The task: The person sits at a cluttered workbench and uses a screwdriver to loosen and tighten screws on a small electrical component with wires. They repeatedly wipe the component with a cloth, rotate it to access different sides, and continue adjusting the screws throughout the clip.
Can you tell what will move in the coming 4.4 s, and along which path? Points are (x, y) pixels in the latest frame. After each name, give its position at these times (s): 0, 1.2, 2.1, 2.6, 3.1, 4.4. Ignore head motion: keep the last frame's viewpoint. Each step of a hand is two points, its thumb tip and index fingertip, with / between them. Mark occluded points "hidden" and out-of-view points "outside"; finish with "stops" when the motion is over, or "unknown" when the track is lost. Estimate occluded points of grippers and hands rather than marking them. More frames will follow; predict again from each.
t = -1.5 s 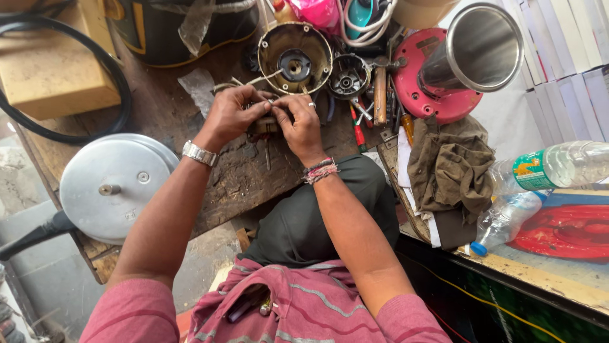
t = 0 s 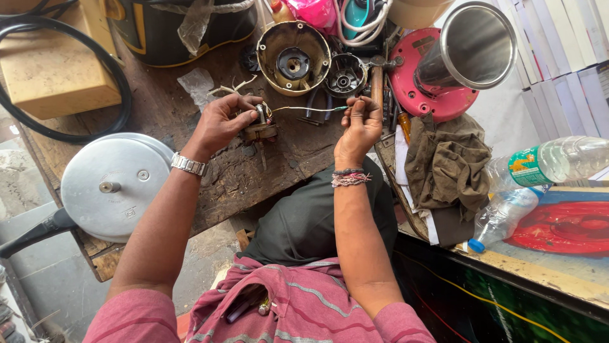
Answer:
left hand: (254, 113)/(254, 114) (257, 122)/(246, 109) (260, 135)/(245, 92) (259, 148)/(243, 92) (260, 148)/(250, 96) (275, 126)/(241, 97)
right hand: (360, 100)/(360, 99) (341, 114)/(351, 106) (280, 137)/(279, 114) (283, 133)/(281, 117) (295, 124)/(305, 112) (278, 143)/(278, 122)

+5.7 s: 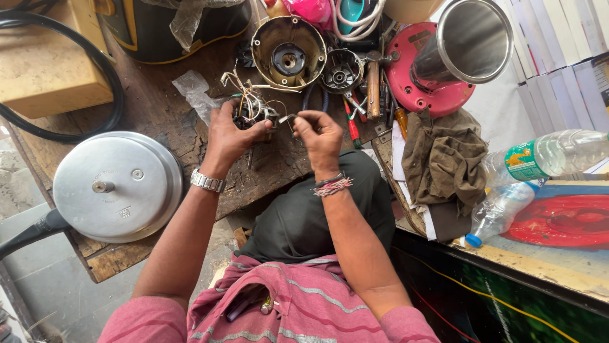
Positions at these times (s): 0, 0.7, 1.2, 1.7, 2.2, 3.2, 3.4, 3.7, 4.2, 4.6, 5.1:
left hand: (270, 126)/(237, 100) (270, 126)/(237, 102) (263, 128)/(224, 102) (278, 120)/(280, 116) (276, 128)/(276, 131) (211, 159)/(211, 158) (211, 163)/(211, 162) (266, 175)/(261, 169) (308, 126)/(310, 119) (234, 128)/(233, 132) (227, 109)/(227, 97)
right hand: (299, 118)/(300, 112) (313, 113)/(315, 105) (306, 114)/(309, 108) (293, 123)/(291, 115) (281, 132)/(282, 127) (290, 124)/(293, 118) (303, 115)/(307, 109) (329, 119)/(332, 112) (323, 128)/(323, 119) (325, 124)/(326, 121) (260, 134)/(273, 112)

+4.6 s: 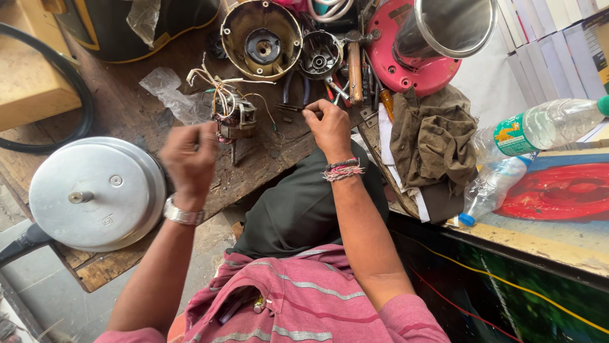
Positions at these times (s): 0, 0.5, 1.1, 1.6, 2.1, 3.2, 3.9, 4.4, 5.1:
small electric motor with wires: (235, 117) (218, 117) (222, 124) (232, 119) (234, 125) stops
left hand: (213, 124)/(213, 128) (205, 104)/(204, 91) (216, 124)/(209, 105) (235, 131)/(225, 106) (241, 130)/(231, 111) (231, 121)/(228, 113) (232, 124)/(228, 109) (209, 105)/(210, 101) (221, 155)/(214, 150)
right hand: (309, 111)/(310, 108) (241, 128)/(252, 104) (247, 137)/(252, 105) (261, 116)/(259, 99) (251, 119)/(251, 105) (276, 105)/(276, 100) (273, 108)/(273, 103) (271, 107)/(271, 103) (259, 118)/(258, 110)

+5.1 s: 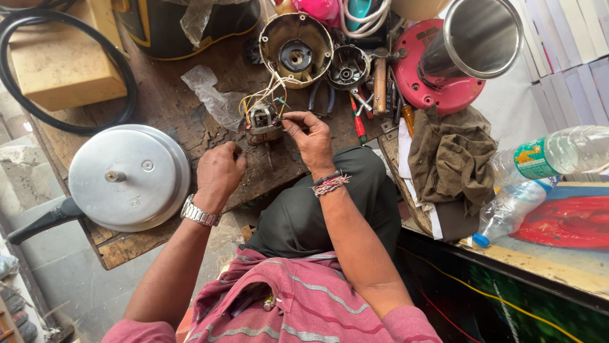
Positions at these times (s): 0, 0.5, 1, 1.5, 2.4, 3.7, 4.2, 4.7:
left hand: (244, 156)/(238, 150) (274, 142)/(244, 96) (270, 125)/(229, 94) (269, 129)/(237, 104) (246, 107)/(246, 99) (246, 107)/(239, 101) (244, 112)/(234, 103) (273, 126)/(249, 100)
right hand: (284, 123)/(285, 116) (303, 120)/(299, 115) (280, 140)/(289, 118) (254, 150)/(288, 112) (253, 151)/(286, 116) (258, 140)/(281, 107) (256, 145)/(277, 104) (253, 150)/(283, 113)

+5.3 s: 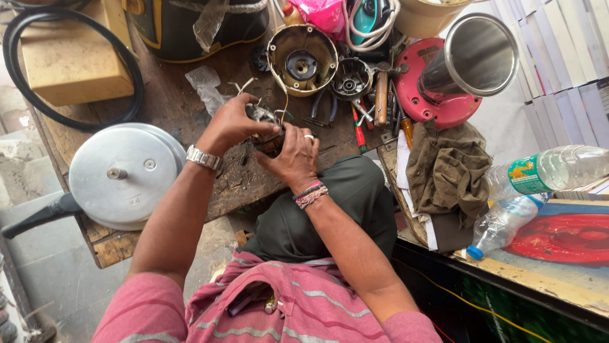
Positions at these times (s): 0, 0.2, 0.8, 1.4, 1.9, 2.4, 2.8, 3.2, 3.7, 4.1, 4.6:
metal motor end bracket: (262, 115) (260, 115) (259, 115) (260, 116) (259, 117) (260, 119) (261, 118) (257, 108) (256, 105) (246, 89) (264, 107)
left hand: (277, 131)/(257, 99) (276, 130)/(258, 102) (270, 128)/(251, 104) (273, 131)/(256, 107) (272, 131)/(255, 104) (268, 138)/(261, 104) (273, 138)/(257, 105) (264, 121)/(253, 96) (267, 117)/(253, 90) (227, 85)/(234, 75) (230, 101)/(275, 102)
right hand: (257, 157)/(284, 124) (257, 156)/(284, 124) (252, 156)/(282, 125) (276, 165)/(289, 159) (276, 164)/(289, 158) (277, 162)/(284, 155) (275, 161)/(287, 156) (275, 161)/(284, 156) (276, 162)/(286, 158) (277, 162)/(287, 157) (310, 132)/(313, 130)

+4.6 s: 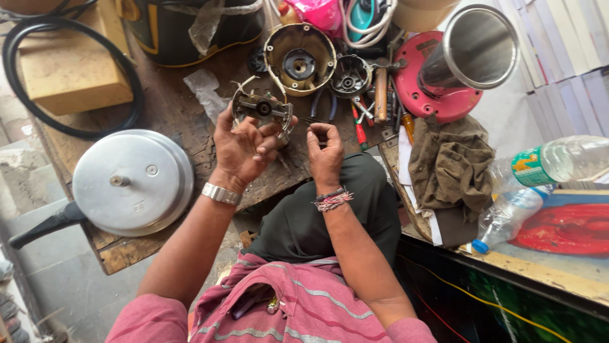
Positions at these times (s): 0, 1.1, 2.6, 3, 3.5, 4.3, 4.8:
metal motor end bracket: (263, 108) (287, 110) (279, 107) (284, 123) (287, 132) (288, 137) (288, 139)
left hand: (228, 103)/(274, 102) (252, 105)/(295, 105) (244, 105)/(285, 102) (287, 150)/(277, 100) (283, 163)/(287, 109) (288, 165)/(277, 104) (286, 164)/(275, 103)
right hand: (310, 131)/(313, 128) (310, 125)/(312, 122) (310, 126)/(310, 124) (311, 124)/(311, 119) (302, 131)/(300, 124) (310, 130)/(305, 129) (315, 126)/(303, 124)

